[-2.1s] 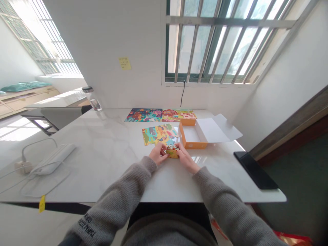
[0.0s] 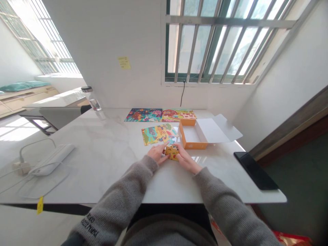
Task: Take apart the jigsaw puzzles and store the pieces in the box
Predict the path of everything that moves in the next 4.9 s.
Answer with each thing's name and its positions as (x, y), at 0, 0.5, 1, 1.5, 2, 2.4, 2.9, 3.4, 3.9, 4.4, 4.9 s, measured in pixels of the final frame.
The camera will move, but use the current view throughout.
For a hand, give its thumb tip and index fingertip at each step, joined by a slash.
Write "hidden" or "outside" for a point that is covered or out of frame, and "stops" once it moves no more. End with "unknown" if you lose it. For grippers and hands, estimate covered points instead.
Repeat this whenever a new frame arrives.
stack of jigsaw pieces: (172, 152) (171, 152) (156, 150) (158, 150) (159, 149) (157, 149) (140, 138) (138, 140) (145, 144) (153, 145) (156, 145)
yellow and green jigsaw puzzle: (159, 134) (159, 134) (159, 134) (158, 133) (157, 132) (157, 132) (157, 132) (156, 139) stops
left hand: (168, 155)/(169, 143) (171, 160)/(172, 145) (155, 153)/(155, 146) (159, 151)/(158, 146) (159, 155)/(159, 146) (155, 154)/(155, 143) (142, 141)/(140, 137) (140, 141)/(137, 138) (147, 147)/(145, 142) (154, 149)/(152, 141) (160, 150)/(156, 143)
right hand: (178, 155)/(172, 146) (176, 158)/(171, 147) (173, 150)/(169, 143) (173, 140)/(171, 137) (169, 141)/(167, 134) (162, 150)/(161, 147) (170, 134)/(170, 131) (173, 140)/(172, 136) (171, 143)/(172, 138) (174, 139)/(175, 139) (166, 144)/(168, 145)

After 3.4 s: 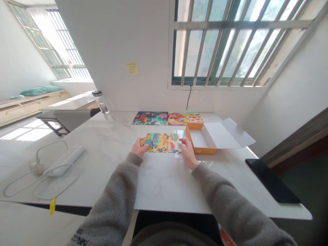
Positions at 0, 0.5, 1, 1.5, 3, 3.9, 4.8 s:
stack of jigsaw pieces: (145, 143) (151, 148) (160, 149) (163, 150) (165, 153) stops
yellow and green jigsaw puzzle: (162, 143) (164, 145) (163, 145) (162, 144) (162, 144) (154, 143) (152, 141)
left hand: (147, 145)/(144, 142) (153, 151)/(151, 145) (161, 152)/(159, 144) (167, 154)/(162, 147) (165, 162)/(164, 149) (161, 158)/(161, 150) (161, 160)/(160, 152)
right hand: (180, 144)/(179, 140) (179, 147)/(179, 142) (182, 143)/(183, 143) (174, 148)/(175, 150) (173, 154)/(170, 155) (172, 147)/(173, 141) (181, 144)/(181, 144)

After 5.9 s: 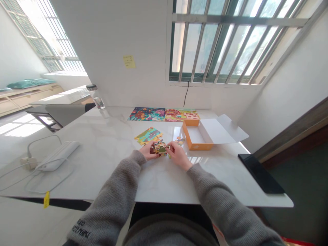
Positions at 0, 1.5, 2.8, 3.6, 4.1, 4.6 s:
green jigsaw piece: hidden (172, 148) (176, 157) (181, 158) (186, 158) hidden
right hand: (167, 150)/(167, 150) (170, 152)/(170, 146) (174, 162)/(174, 156) (181, 161)/(180, 158) (184, 160)/(182, 157) (167, 155)/(166, 143)

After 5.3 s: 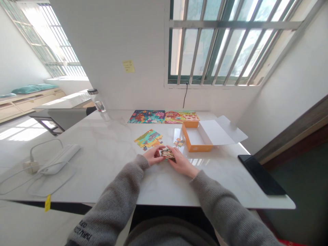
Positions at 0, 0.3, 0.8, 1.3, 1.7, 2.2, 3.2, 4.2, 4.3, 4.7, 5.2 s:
yellow and green jigsaw puzzle: (148, 139) (149, 139) (149, 140) (154, 142) stops
left hand: (164, 157)/(165, 148) (141, 143)/(136, 136) (141, 140)/(139, 140) (151, 144)/(147, 144) (163, 156)/(164, 153) (167, 159)/(164, 158) (155, 142)/(157, 141) (163, 151)/(163, 145) (167, 153)/(165, 151) (171, 156)/(167, 155) (163, 152)/(162, 149)
right hand: (170, 159)/(166, 146) (170, 159)/(167, 148) (170, 160)/(167, 148) (170, 159)/(168, 147) (173, 156)/(171, 143) (173, 157)/(170, 144) (174, 157)/(171, 144) (175, 155)/(171, 143) (176, 155)/(170, 144) (176, 156)/(171, 144) (176, 158)/(170, 142)

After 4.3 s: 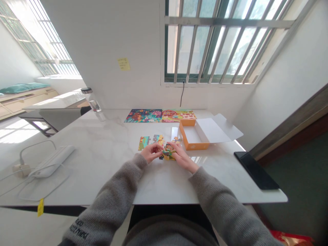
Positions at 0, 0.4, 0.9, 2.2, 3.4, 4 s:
yellow and green jigsaw puzzle: (150, 141) (150, 141) (150, 141) (152, 144) (157, 141) (157, 141)
left hand: (164, 153)/(163, 150) (168, 155)/(164, 155) (160, 151)/(159, 149) (145, 146)/(145, 139) (166, 157)/(162, 157) (144, 151)/(145, 143)

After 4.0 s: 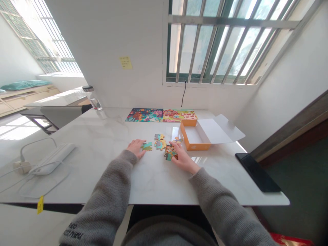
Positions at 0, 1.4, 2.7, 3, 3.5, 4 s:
left hand: (144, 151)/(146, 142) (169, 158)/(167, 145) (158, 149)/(158, 142) (151, 146)/(150, 141) (154, 139)/(155, 136) (157, 145)/(156, 135)
right hand: (173, 157)/(169, 143) (171, 150)/(168, 145) (172, 154)/(171, 141) stops

